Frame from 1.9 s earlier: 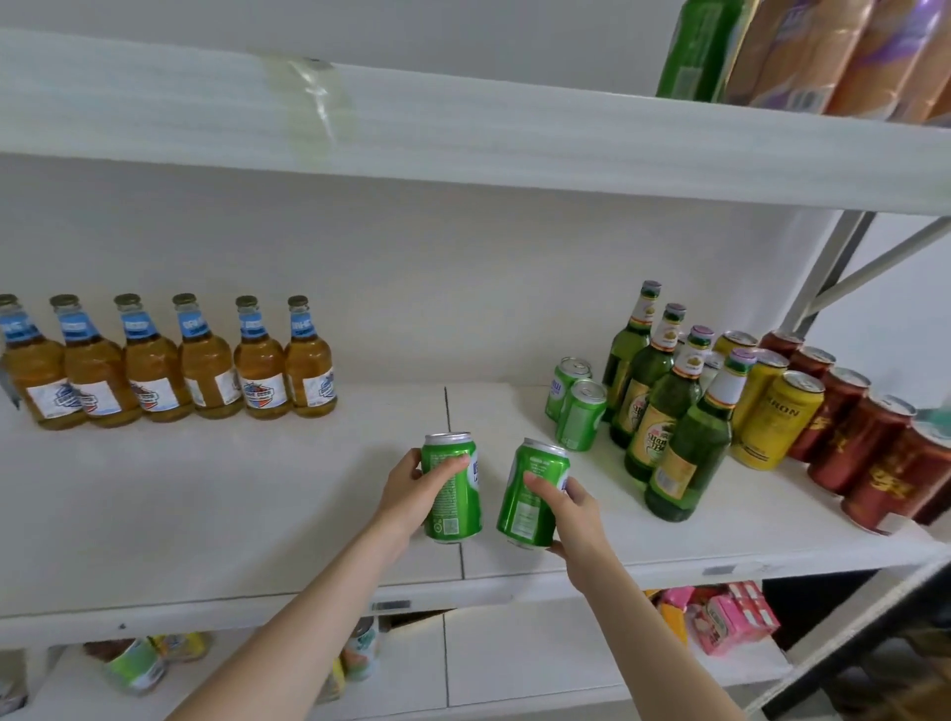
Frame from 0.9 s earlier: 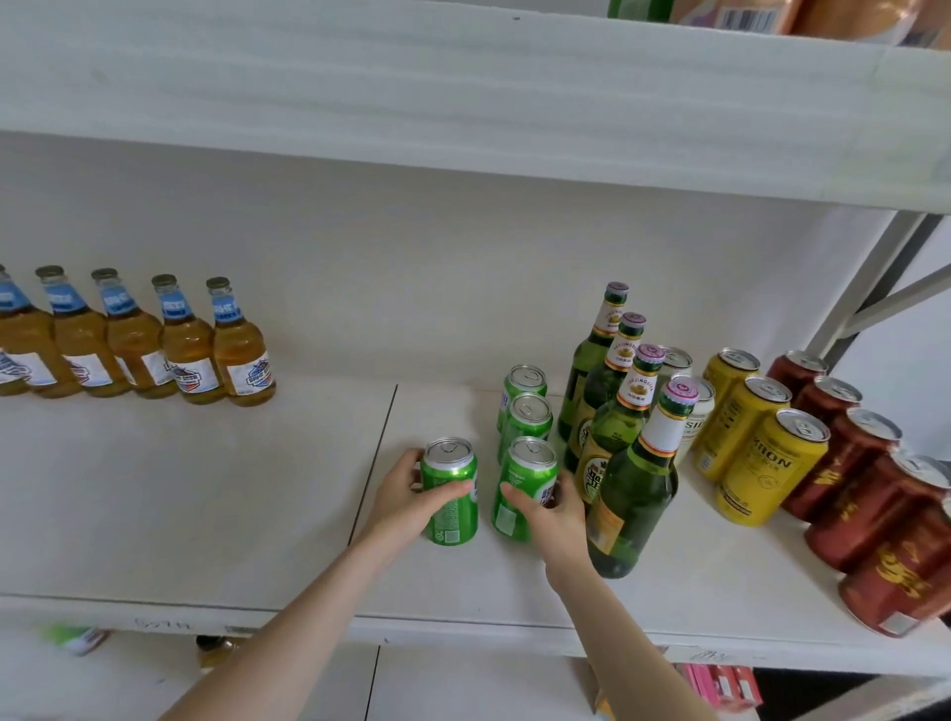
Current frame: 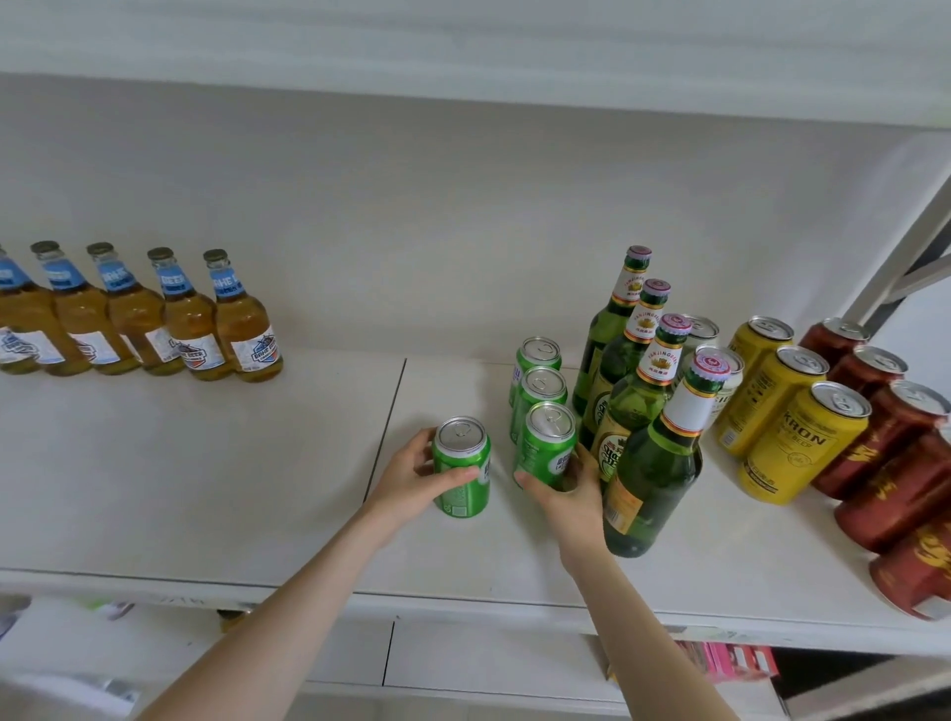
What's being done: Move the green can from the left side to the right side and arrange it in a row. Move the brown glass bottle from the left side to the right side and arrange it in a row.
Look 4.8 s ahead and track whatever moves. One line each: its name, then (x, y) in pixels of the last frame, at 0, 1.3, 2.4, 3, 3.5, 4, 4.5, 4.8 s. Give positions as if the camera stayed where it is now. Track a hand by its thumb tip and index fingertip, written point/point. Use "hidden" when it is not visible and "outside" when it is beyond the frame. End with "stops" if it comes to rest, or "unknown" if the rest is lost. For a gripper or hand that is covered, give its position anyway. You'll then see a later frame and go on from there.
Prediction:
green can: (462, 468) (548, 502) (564, 487) stops
left hand: (478, 473)/(463, 442) (565, 526)/(541, 487) (439, 529)/(423, 493) (339, 574)/(337, 501) (162, 568)/(171, 490) (128, 441)/(131, 383) (150, 326)/(148, 278) (190, 299)/(193, 272)
right hand: (514, 472)/(567, 436) (534, 547)/(562, 502) (534, 574)/(580, 529) (420, 607)/(469, 532) (254, 579)/(307, 507) (213, 448)/(257, 392) (224, 354)/(271, 317) (223, 334)/(281, 308)

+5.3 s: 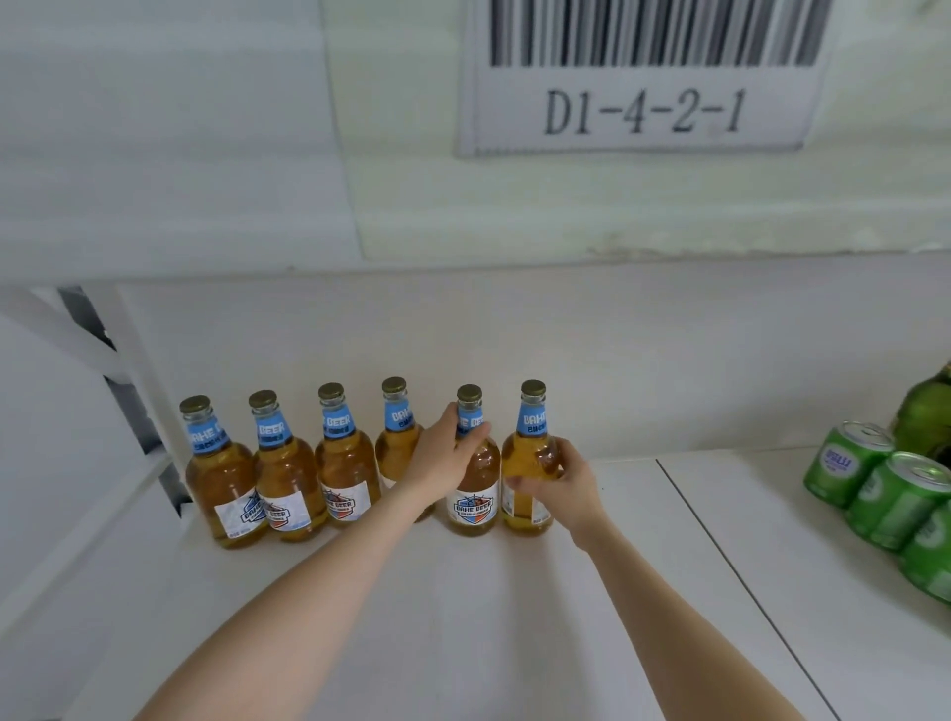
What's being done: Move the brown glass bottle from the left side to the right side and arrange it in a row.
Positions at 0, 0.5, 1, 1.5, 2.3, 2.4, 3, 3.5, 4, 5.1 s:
brown glass bottle with blue neck label: (530, 468) (552, 529) (578, 572) (668, 628) outside outside (924, 552) (835, 474) (814, 456) (798, 456)
brown glass bottle with blue neck label: (473, 473) (457, 538) (451, 585) (510, 632) outside (872, 695) (835, 542) (774, 492) (756, 463) (733, 461)
left hand: (489, 420)/(478, 415) (461, 452)/(457, 443) (443, 478)/(439, 466) (505, 505)/(498, 499) (864, 580)/(827, 580) (867, 550)/(836, 557) (829, 448)/(797, 456) (771, 419)/(743, 424) (756, 408)/(729, 409) (745, 498)/(701, 470)
right hand: (506, 480)/(532, 442) (535, 521)/(555, 496) (566, 558)/(576, 543) (654, 611)/(655, 586) outside outside (905, 550)/(884, 516) (809, 470)/(817, 444) (785, 459)/(811, 425) (791, 493)/(804, 462)

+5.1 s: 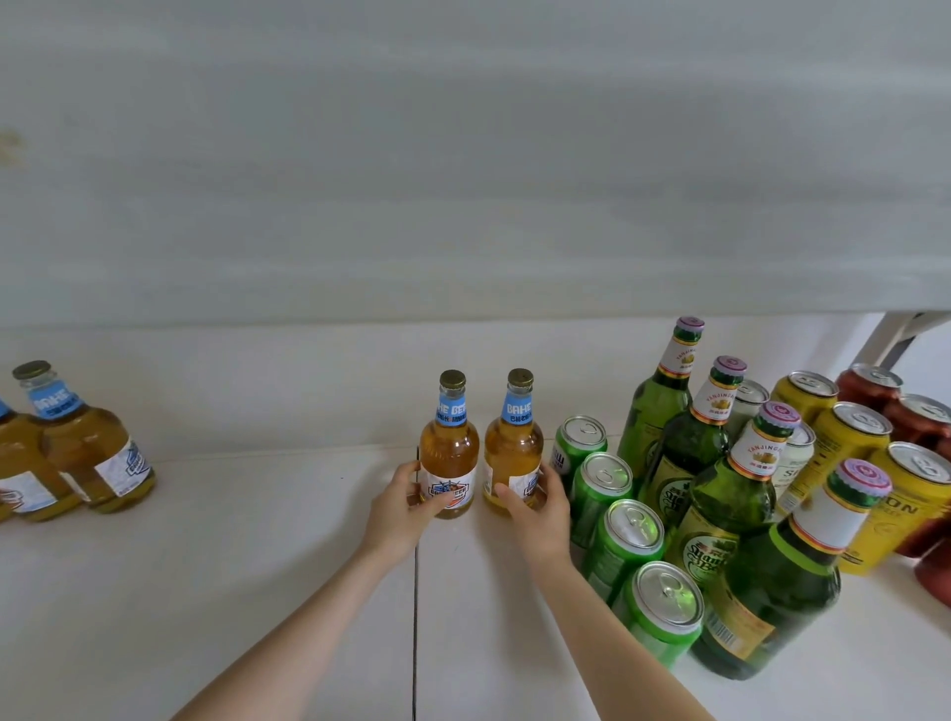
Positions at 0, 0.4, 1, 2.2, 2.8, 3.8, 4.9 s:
left hand: (453, 492)/(431, 461) (459, 482)/(440, 457) (459, 484)/(440, 457) (349, 705)/(337, 619) outside outside (23, 401)/(30, 394)
right hand: (498, 488)/(528, 456) (498, 478)/(526, 449) (497, 483)/(524, 453) (477, 696)/(513, 601) outside (6, 604)/(78, 515) (60, 473)/(121, 427)

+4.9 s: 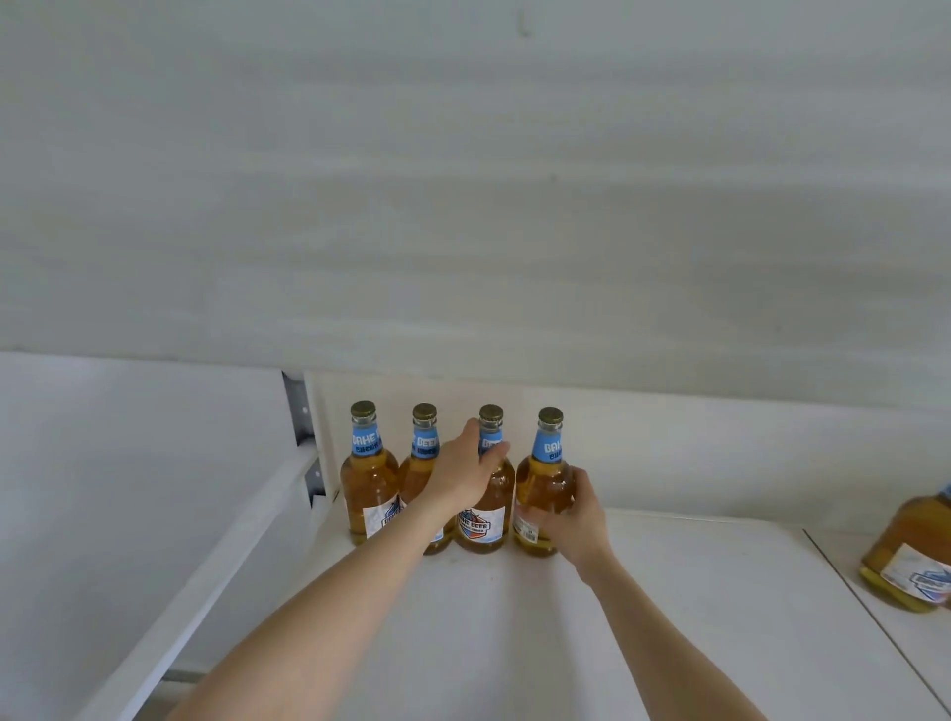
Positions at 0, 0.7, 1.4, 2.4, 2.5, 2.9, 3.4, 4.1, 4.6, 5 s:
brown glass bottle with blue neck label: (544, 491) (596, 551) (674, 615) outside outside outside outside outside outside outside
brown glass bottle with blue neck label: (486, 491) (498, 548) (512, 604) outside outside outside outside outside outside outside
left hand: (504, 440)/(491, 432) (509, 466)/(497, 470) (523, 502)/(508, 500) (862, 670)/(802, 652) (889, 642)/(831, 629) outside outside outside outside outside
right hand: (516, 511)/(550, 472) (569, 564)/(601, 522) (640, 616)/(674, 576) outside outside outside outside outside outside outside

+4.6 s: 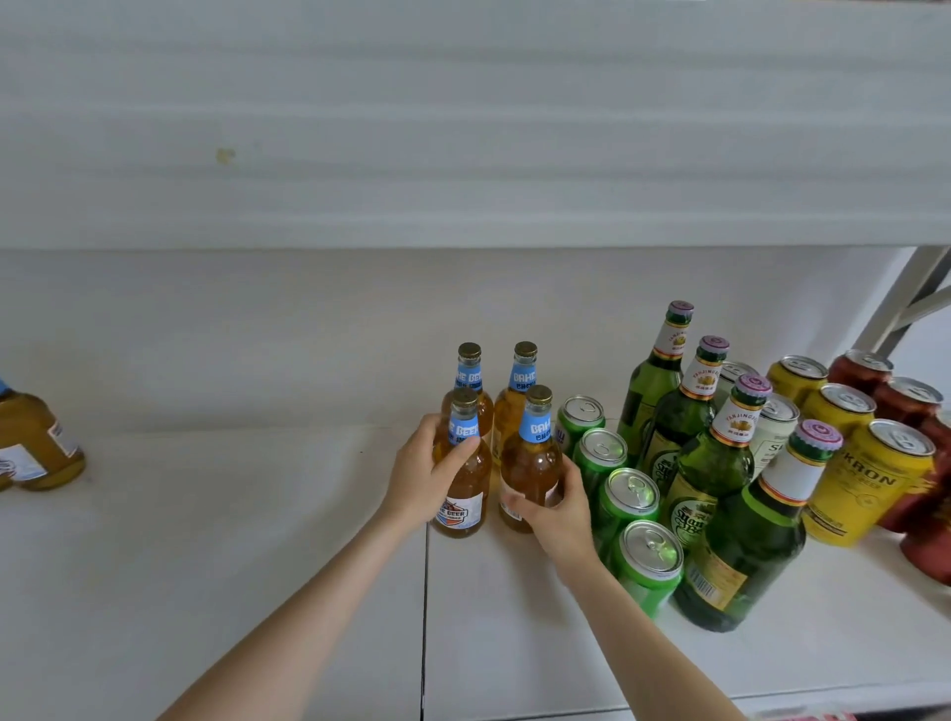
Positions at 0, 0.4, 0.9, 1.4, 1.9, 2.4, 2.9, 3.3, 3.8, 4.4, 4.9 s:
left hand: (472, 437)/(461, 420) (467, 508)/(448, 474) (473, 502)/(451, 465) (465, 505)/(447, 468) (423, 546)/(405, 496) (354, 638)/(340, 567) outside/(124, 663) outside outside outside outside
right hand: (499, 497)/(543, 450) (512, 498)/(543, 463) (512, 487)/(543, 458) (515, 486)/(545, 460) (503, 537)/(537, 487) (438, 623)/(475, 536) (219, 715)/(283, 606) (87, 674)/(160, 576) outside/(57, 488) outside/(60, 426) outside/(53, 414)

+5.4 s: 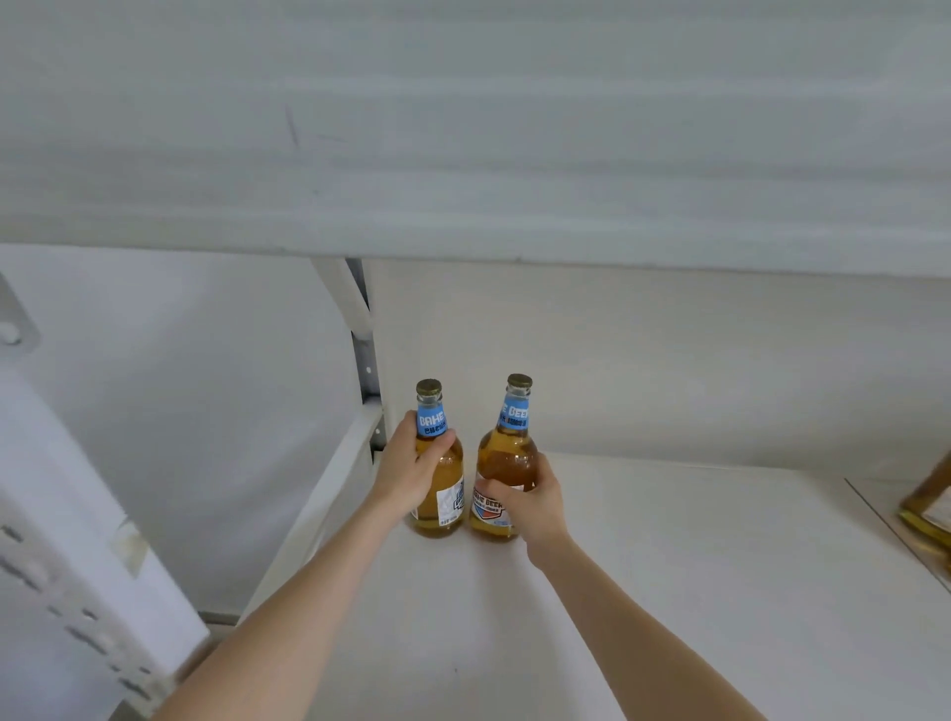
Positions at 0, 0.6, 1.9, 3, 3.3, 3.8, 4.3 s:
brown glass bottle with blue neck label: (504, 468) (534, 536) outside outside outside outside outside
brown glass bottle with blue neck label: (437, 470) (421, 557) outside outside outside outside outside
left hand: (451, 430)/(438, 414) (427, 487)/(418, 470) (906, 691)/(835, 635) outside outside outside outside
right hand: (475, 486)/(507, 451) (503, 542)/(534, 512) outside outside outside outside outside

